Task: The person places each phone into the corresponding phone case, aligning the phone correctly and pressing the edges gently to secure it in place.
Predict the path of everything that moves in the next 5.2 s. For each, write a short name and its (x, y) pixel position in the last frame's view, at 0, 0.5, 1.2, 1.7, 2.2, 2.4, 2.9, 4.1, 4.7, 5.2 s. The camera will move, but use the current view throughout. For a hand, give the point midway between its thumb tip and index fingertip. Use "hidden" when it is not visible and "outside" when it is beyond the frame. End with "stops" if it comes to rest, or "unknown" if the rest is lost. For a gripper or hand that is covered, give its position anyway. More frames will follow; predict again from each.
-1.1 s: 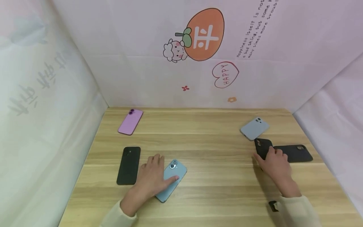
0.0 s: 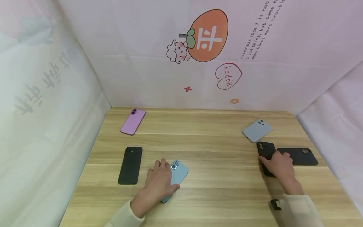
light blue phone: (173, 180) (173, 180) (174, 180) (170, 180) (168, 174) (167, 173) (168, 170) (177, 165) (179, 164) (181, 163)
black phone case: (268, 158) (268, 159) (268, 160) (268, 160) (267, 160) (266, 159) (260, 154) (231, 146) (211, 150) (201, 151)
left hand: (176, 177) (175, 178) (177, 179) (177, 178) (175, 168) (173, 162) (174, 158) (181, 153) (183, 153) (184, 150)
right hand: (274, 158) (274, 160) (272, 159) (274, 155) (272, 154) (272, 153) (262, 152) (232, 141) (213, 146) (203, 147)

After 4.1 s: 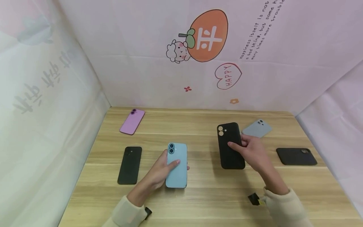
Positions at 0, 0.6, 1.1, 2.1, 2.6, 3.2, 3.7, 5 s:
black phone case: (231, 146) (211, 150) (201, 151) (186, 156) (183, 157) (183, 157) (182, 158) (190, 169)
left hand: (181, 153) (182, 152) (183, 150) (183, 146) (183, 145) (184, 147) (184, 147) (194, 156)
right hand: (232, 141) (212, 146) (203, 147) (187, 150) (185, 152) (186, 152) (194, 147) (195, 145)

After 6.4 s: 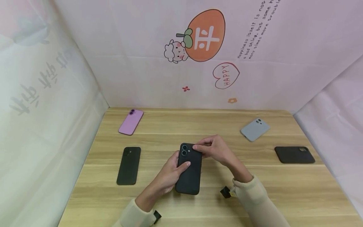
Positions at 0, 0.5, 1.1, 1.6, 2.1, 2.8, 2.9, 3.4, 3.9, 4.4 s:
black phone case: (189, 168) (189, 168) (189, 170) (191, 170) (189, 165) (185, 157) (184, 157) (185, 158) (185, 166) (188, 167)
left hand: (194, 157) (193, 157) (194, 156) (193, 159) (190, 155) (184, 148) stops
right hand: (197, 148) (197, 148) (199, 149) (201, 149) (200, 148) (196, 160) (195, 160) (196, 162) (197, 169) (199, 166)

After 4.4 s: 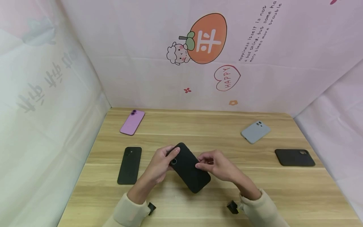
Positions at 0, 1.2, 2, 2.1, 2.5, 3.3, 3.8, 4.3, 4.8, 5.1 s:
black phone case: (189, 168) (188, 155) (192, 157) (192, 157) (190, 155) (188, 152) (188, 152) (188, 154) (189, 160) (192, 168)
left hand: (185, 150) (177, 147) (182, 150) (181, 150) (180, 149) (177, 146) (178, 146) (178, 147) (181, 150) (186, 155)
right hand: (200, 167) (208, 153) (211, 152) (211, 152) (210, 152) (205, 161) (207, 161) (208, 165) (205, 161) (199, 164)

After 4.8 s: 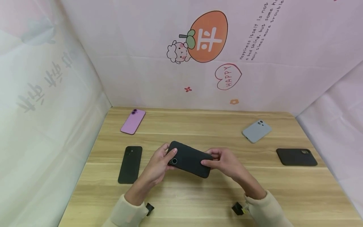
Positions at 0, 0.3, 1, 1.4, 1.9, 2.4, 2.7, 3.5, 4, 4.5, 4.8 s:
black phone case: (189, 160) (192, 168) (190, 164) (188, 163) (184, 170) stops
left hand: (181, 149) (186, 155) (185, 154) (183, 160) (181, 166) (181, 167) (180, 168) (179, 166) (179, 163) (163, 151) (145, 146)
right hand: (205, 161) (200, 164) (199, 163) (197, 164) (194, 172) (193, 172) (193, 171) (193, 170) (193, 168) (214, 149) (237, 136)

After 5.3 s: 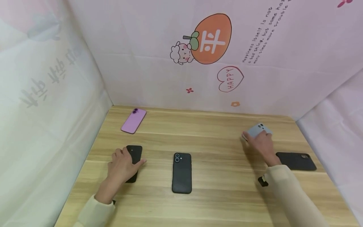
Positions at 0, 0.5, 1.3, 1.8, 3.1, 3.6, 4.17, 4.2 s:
black phone: (131, 163) (131, 164) (130, 163) (131, 162) (152, 154) (170, 156) (181, 158) (181, 158)
pale gray-blue phone case: (257, 134) (256, 133) (254, 136) (249, 134) (232, 138) (213, 145) (200, 146) (199, 146)
left hand: (137, 156) (136, 163) (133, 163) (135, 156) (155, 143) (174, 145) (185, 147) (185, 147)
right hand: (258, 134) (262, 130) (260, 139) (258, 135) (235, 134) (216, 145) (204, 146) (204, 146)

